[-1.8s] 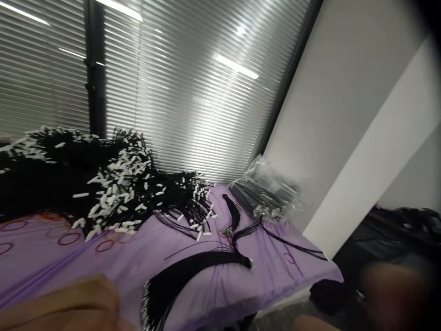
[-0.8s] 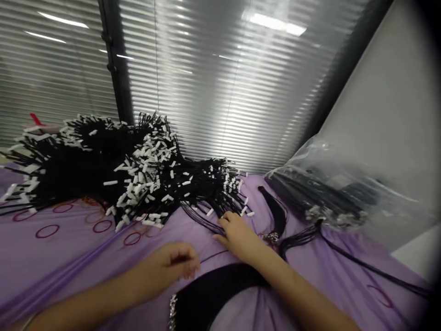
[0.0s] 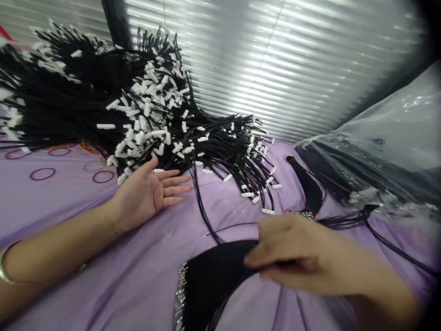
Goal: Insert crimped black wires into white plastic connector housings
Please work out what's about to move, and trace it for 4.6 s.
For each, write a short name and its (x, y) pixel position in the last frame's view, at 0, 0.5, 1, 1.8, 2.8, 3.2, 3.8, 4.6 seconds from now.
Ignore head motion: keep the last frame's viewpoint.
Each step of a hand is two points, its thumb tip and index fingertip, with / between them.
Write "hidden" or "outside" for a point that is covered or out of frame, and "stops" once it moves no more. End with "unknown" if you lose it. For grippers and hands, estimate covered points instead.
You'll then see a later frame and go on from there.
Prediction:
black wire harness with white connectors: (209, 226) (207, 244) (228, 230) (223, 223) (178, 166) (197, 162) (220, 173) (243, 170)
left hand: (166, 161)/(183, 172) (191, 192)/(193, 188) (200, 262)/(221, 227) (323, 193)/(296, 200) unknown
right hand: (263, 277)/(252, 281) (263, 221)/(261, 189) (289, 163)/(268, 177) (246, 239)/(261, 226) (264, 227)/(259, 196) (276, 208)/(279, 184) (294, 192)/(295, 178) (351, 160)/(349, 144)

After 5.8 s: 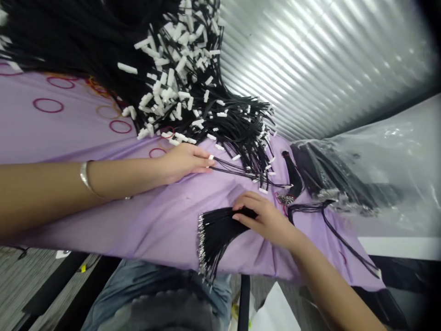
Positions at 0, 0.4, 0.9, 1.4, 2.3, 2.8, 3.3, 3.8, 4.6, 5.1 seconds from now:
black wire harness with white connectors: (247, 174) (245, 174) (250, 180) (259, 182) (227, 189) (227, 185) (225, 188) (225, 194) stops
pair of crimped black wires: hidden hidden hidden hidden (232, 195) (235, 187) (237, 188) (227, 200) (235, 209) (237, 207)
left hand: (217, 164)/(216, 163) (217, 168)/(218, 163) (218, 167)/(219, 165) (223, 175)/(225, 173) (223, 191)/(218, 191) (218, 187)/(218, 185) (218, 188)/(221, 188) (220, 194)/(224, 194) (221, 199)/(222, 196) (221, 199)/(223, 196)
right hand: (234, 216)/(234, 213) (217, 218)/(215, 216) (221, 215)/(221, 218) (225, 211)/(222, 213) (230, 197)/(228, 201) (238, 187)/(235, 188) (238, 189)/(239, 196) (227, 203)/(227, 208) (227, 206)/(231, 213) (228, 203)/(233, 209)

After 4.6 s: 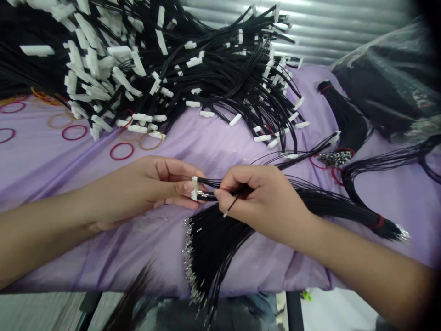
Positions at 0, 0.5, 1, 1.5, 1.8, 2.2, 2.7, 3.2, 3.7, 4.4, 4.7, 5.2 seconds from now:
black wire harness with white connectors: (211, 183) (210, 182) (208, 183) (207, 182) (206, 184) (204, 185) (203, 184) (203, 183) (201, 184) (211, 179) (212, 179) (208, 182)
pair of crimped black wires: (231, 200) (233, 197) (231, 197) (225, 197) (227, 197) (226, 195) (224, 197) (218, 200) (216, 199) (228, 175) (223, 171) (221, 181)
left hand: (206, 191)/(211, 184) (205, 190)/(212, 184) (205, 194)/(212, 187) (205, 193)/(210, 187) (200, 190)/(206, 188) (202, 190)/(207, 189) (202, 191)/(206, 188) (202, 190)/(204, 188) (205, 190)/(206, 189) (204, 182)/(206, 177) (204, 179)/(205, 176) (203, 187)/(206, 184)
right hand: (217, 199)/(226, 208) (217, 193)/(227, 202) (216, 195)/(225, 204) (215, 197)/(217, 204) (216, 198)/(219, 206) (216, 196)/(219, 203) (214, 195)/(217, 201) (210, 197)/(210, 200) (206, 195)/(208, 202) (218, 184)/(214, 163) (219, 178)/(230, 174) (222, 184)/(222, 188)

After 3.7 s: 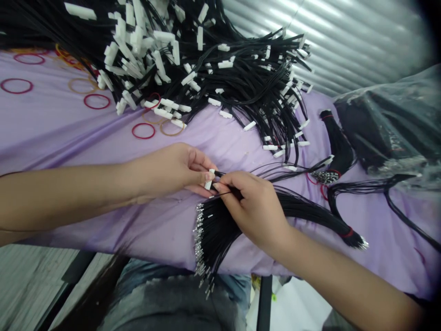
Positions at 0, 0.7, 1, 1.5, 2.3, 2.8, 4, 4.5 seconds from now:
black wire harness with white connectors: (219, 175) (230, 172) (231, 172) (227, 174) (221, 173) (229, 167) (225, 179) (223, 180)
pair of crimped black wires: (227, 190) (249, 170) (246, 167) (236, 176) (227, 180) hidden hidden hidden
left hand: (222, 180)/(223, 180) (224, 173)/(225, 170) (224, 171)/(224, 169) (221, 178)/(224, 175) (219, 182)/(220, 177) (215, 169)/(215, 164) (212, 182)/(218, 177) (210, 181)/(217, 177)
right hand: (219, 186)/(219, 192) (239, 176)/(239, 159) (241, 172)/(251, 170) (236, 178)/(236, 182) (226, 182)/(225, 187) (225, 199)/(224, 200) (240, 186)/(239, 190) (238, 186)/(238, 191)

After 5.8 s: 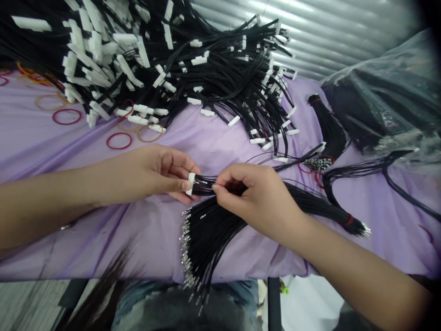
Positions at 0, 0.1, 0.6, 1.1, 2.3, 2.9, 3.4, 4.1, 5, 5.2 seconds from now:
black wire harness with white connectors: (205, 184) (205, 185) (205, 185) (204, 185) (202, 186) (202, 183) (200, 183) (223, 166) (210, 167) (209, 178)
crimped black wire: (214, 185) (214, 185) (214, 185) (210, 183) (209, 184) (209, 180) (203, 178) hidden hidden hidden
left hand: (195, 190)/(200, 184) (196, 189)/(201, 185) (196, 190)/(201, 184) (196, 191)/(201, 186) (198, 187)/(207, 185) (199, 186)/(205, 182) (202, 188)/(203, 185) (199, 181)/(216, 165) (197, 172)/(201, 175) (197, 181)/(203, 181)
right hand: (219, 190)/(219, 197) (218, 190)/(218, 198) (218, 189)/(218, 197) (214, 185)/(212, 193) (213, 181)/(211, 191) (211, 178)/(210, 186) (205, 181)/(205, 185) (212, 205)/(210, 211) (218, 190)/(215, 193) (219, 191)/(217, 198)

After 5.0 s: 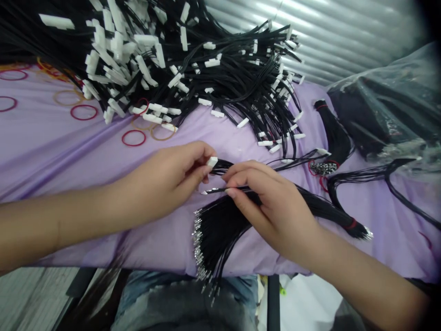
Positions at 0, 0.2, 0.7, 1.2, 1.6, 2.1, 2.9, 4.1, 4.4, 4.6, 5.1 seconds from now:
black wire harness with white connectors: (224, 166) (221, 177) (219, 183) (226, 182) (218, 182) (217, 183) (218, 182) (216, 181) (214, 181) (214, 181) (219, 181)
small bunch of crimped black wires: (227, 190) (225, 188) (217, 203) (214, 205) (221, 198) (220, 198) stops
left hand: (211, 170)/(214, 174) (211, 179)/(215, 180) (208, 188)/(214, 185) (211, 183)/(214, 179) (209, 184)/(211, 182) (210, 183)/(213, 182) (214, 187)/(216, 182) (209, 183)/(211, 181) (210, 184)/(211, 180) (211, 186)/(211, 179) (212, 188)/(212, 179)
right hand: (232, 188)/(228, 192) (231, 190)/(230, 196) (234, 190)/(235, 201) (224, 206)/(224, 216) (234, 189)/(231, 196) (232, 186)/(233, 196) (229, 189)/(231, 196) (228, 186)/(227, 189) (224, 187)/(222, 191) (221, 188)/(219, 191) (235, 190)/(237, 197)

